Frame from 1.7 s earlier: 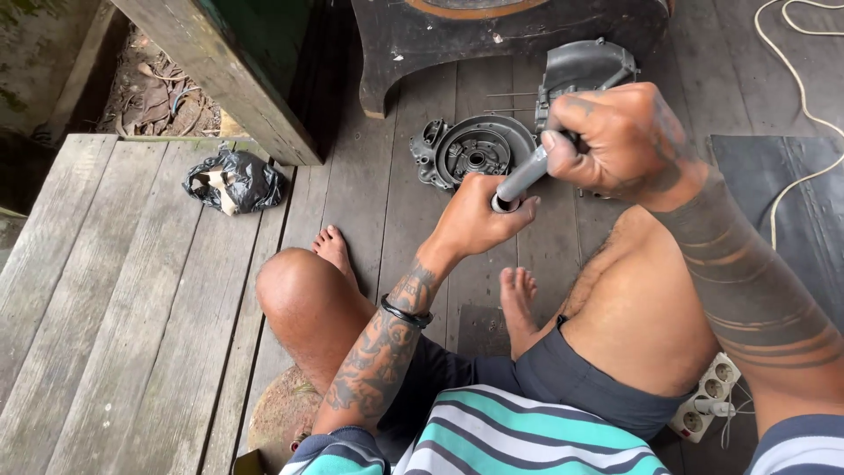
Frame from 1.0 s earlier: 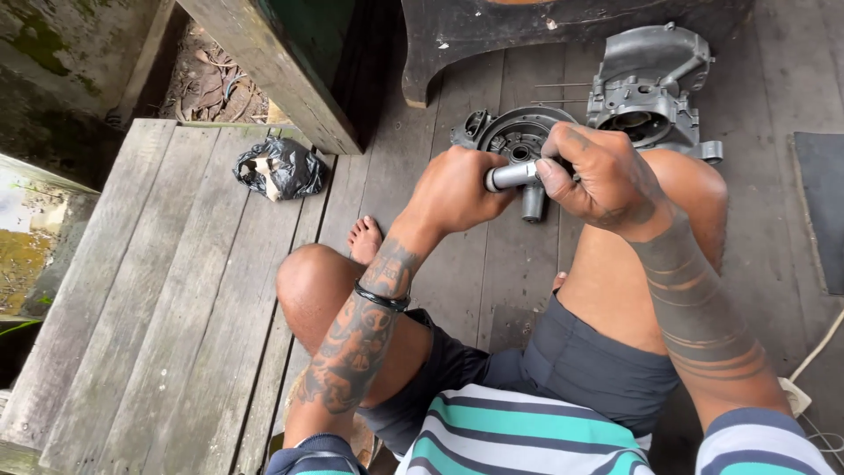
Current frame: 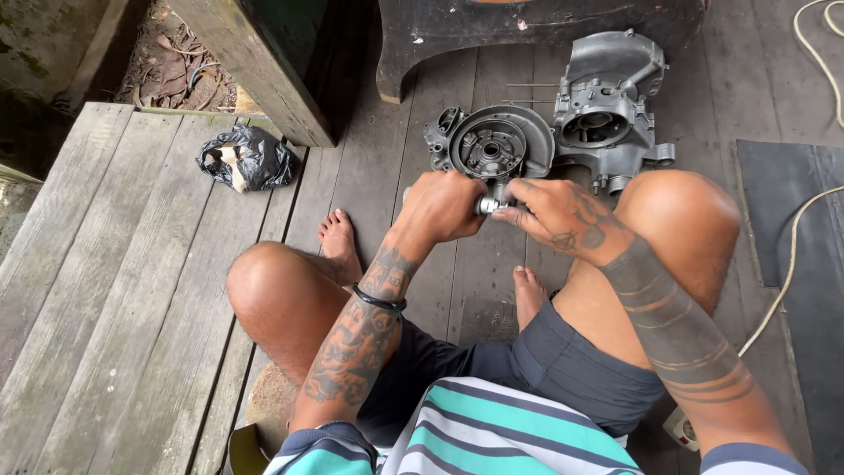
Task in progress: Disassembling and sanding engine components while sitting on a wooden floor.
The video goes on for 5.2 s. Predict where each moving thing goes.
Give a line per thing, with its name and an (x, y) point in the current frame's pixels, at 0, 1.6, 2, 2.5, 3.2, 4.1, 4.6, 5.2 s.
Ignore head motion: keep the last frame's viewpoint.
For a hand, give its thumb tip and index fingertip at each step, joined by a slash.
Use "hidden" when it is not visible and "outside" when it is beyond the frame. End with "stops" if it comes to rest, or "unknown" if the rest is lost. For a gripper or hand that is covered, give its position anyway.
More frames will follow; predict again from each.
hollow metal tube: (455, 203) (458, 231) (469, 237) stops
silver metal rod with hex end: (488, 206) (497, 238) (511, 244) (505, 243) stops
left hand: (479, 219)/(474, 207) (485, 250)/(474, 242) (493, 257)/(484, 245) (490, 260)/(484, 248) stops
right hand: (502, 214)/(513, 208) (535, 247)/(540, 217) (518, 256)/(531, 243) (514, 257)/(523, 245) (512, 253)/(520, 237) stops

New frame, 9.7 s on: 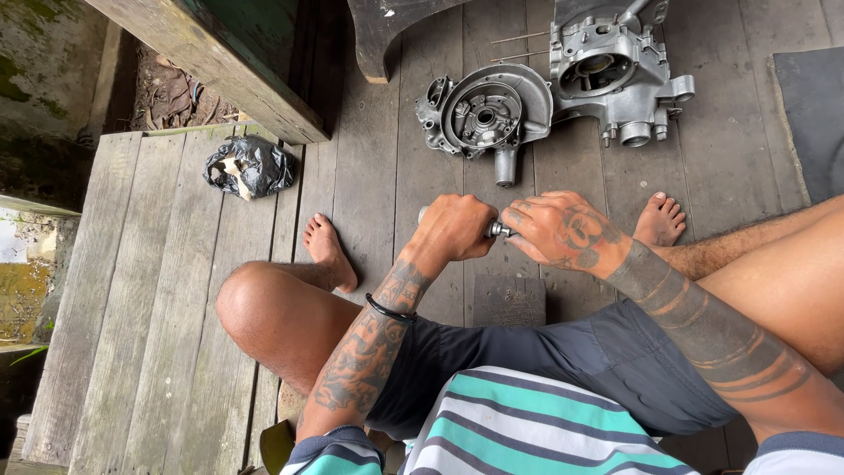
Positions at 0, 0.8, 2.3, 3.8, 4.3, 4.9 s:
right hand: (511, 239)/(517, 227) (508, 239)/(512, 226) (510, 242)/(512, 229) (507, 242)/(504, 238) (520, 239)/(514, 234) (506, 241)/(501, 237)

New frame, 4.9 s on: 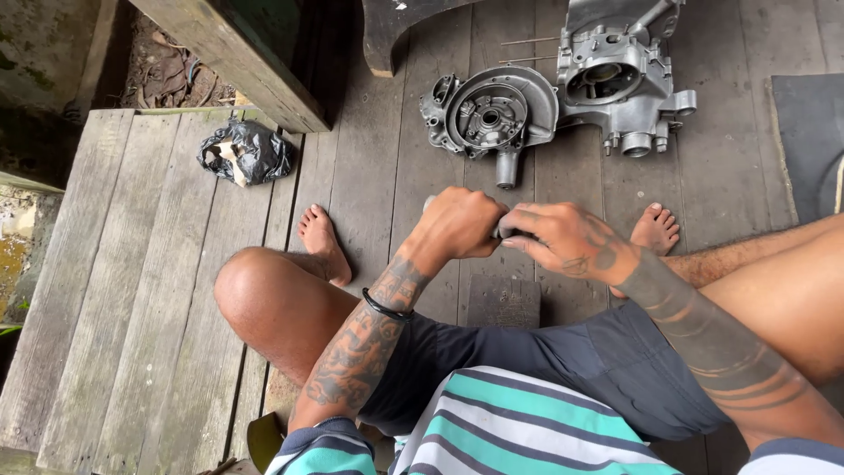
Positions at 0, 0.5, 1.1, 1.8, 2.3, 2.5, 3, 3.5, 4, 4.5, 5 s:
hollow metal tube: (463, 218) (456, 211) (466, 218) (475, 225) (510, 228) (510, 227) (508, 222) (506, 225) (503, 219) (499, 216) (505, 223)
silver metal rod with hex end: (498, 231) (505, 220) (503, 230) (513, 229) (519, 228) (520, 226) (527, 221) (516, 224) (523, 218) (518, 217) (512, 221)
left hand: (492, 241)/(486, 227) (487, 232)/(482, 220) (499, 239)/(494, 227) (506, 239)/(500, 229) (519, 246)/(504, 243) (520, 241)/(509, 240) (517, 236)/(509, 234) (511, 235)/(506, 231) (507, 233)/(505, 227) (502, 231)/(500, 223) (507, 235)/(505, 225)
right hand: (511, 241)/(506, 236) (528, 237)/(519, 233) (516, 238)/(508, 237) (519, 229)/(518, 228) (527, 230)/(526, 229) (535, 228)/(538, 228) (542, 223)/(544, 225) (531, 227)/(535, 229) (539, 222)/(544, 225) (538, 224)/(541, 226) (525, 226)/(524, 226)

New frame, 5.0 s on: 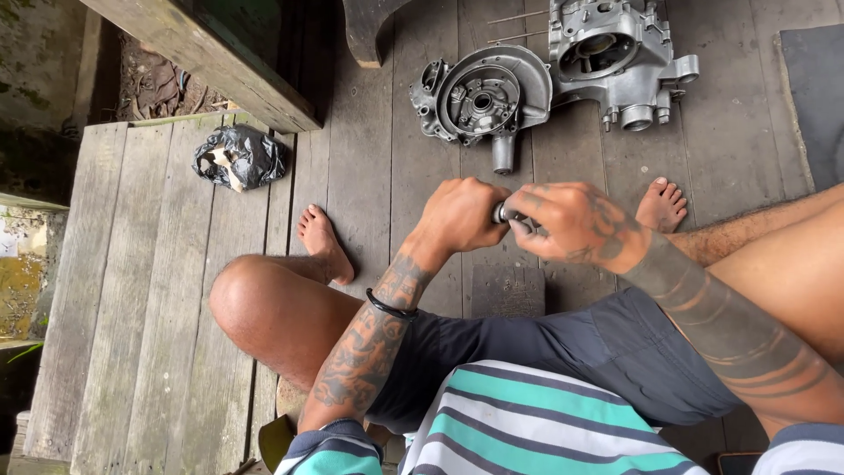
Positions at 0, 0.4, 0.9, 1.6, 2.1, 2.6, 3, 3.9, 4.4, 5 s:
hollow metal tube: (498, 212) (494, 210) (488, 205) (497, 210) (501, 207) (495, 204) (492, 198) (474, 201) (460, 195) (466, 202)
right hand: (517, 217)/(517, 217) (517, 217)/(513, 213) (509, 214)/(511, 211) (520, 222)/(522, 217) (523, 216)/(524, 211) (531, 214)/(530, 211) (532, 211)/(531, 206) (525, 219)/(525, 212) (531, 217)/(530, 213) (521, 223)/(520, 218)

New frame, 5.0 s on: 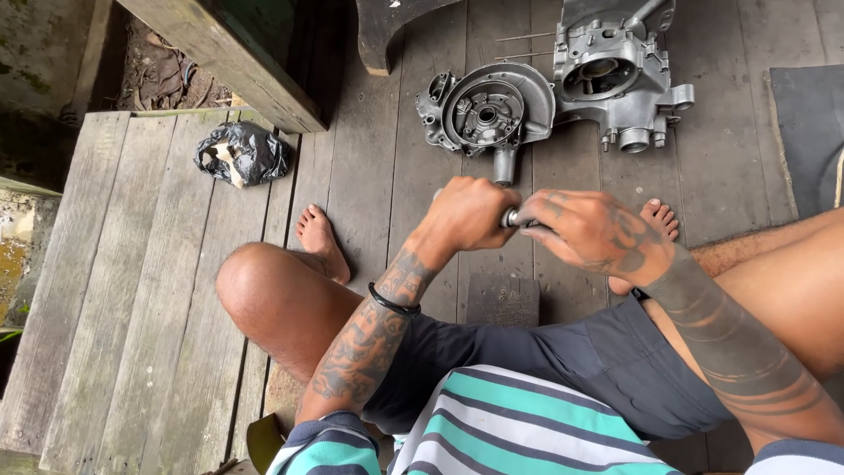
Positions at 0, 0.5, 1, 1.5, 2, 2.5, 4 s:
hollow metal tube: (472, 208) (470, 204) (471, 205) (475, 206) (469, 205) (469, 204) (453, 223)
silver metal rod with hex end: (513, 218) (513, 211) (513, 214) (517, 213) (514, 214) (513, 216) (632, 176)
left hand: (508, 230)/(507, 216) (504, 224)/(503, 212) (508, 226)/(507, 215) (510, 227)/(507, 218) (504, 225)/(501, 217) (502, 226)/(500, 216) (478, 208)/(463, 226)
right hand: (527, 230)/(525, 225) (536, 217)/(541, 229) (534, 221)/(528, 223) (534, 227)/(533, 219) (532, 226)/(541, 228) (533, 228)/(542, 230) (665, 169)/(676, 165)

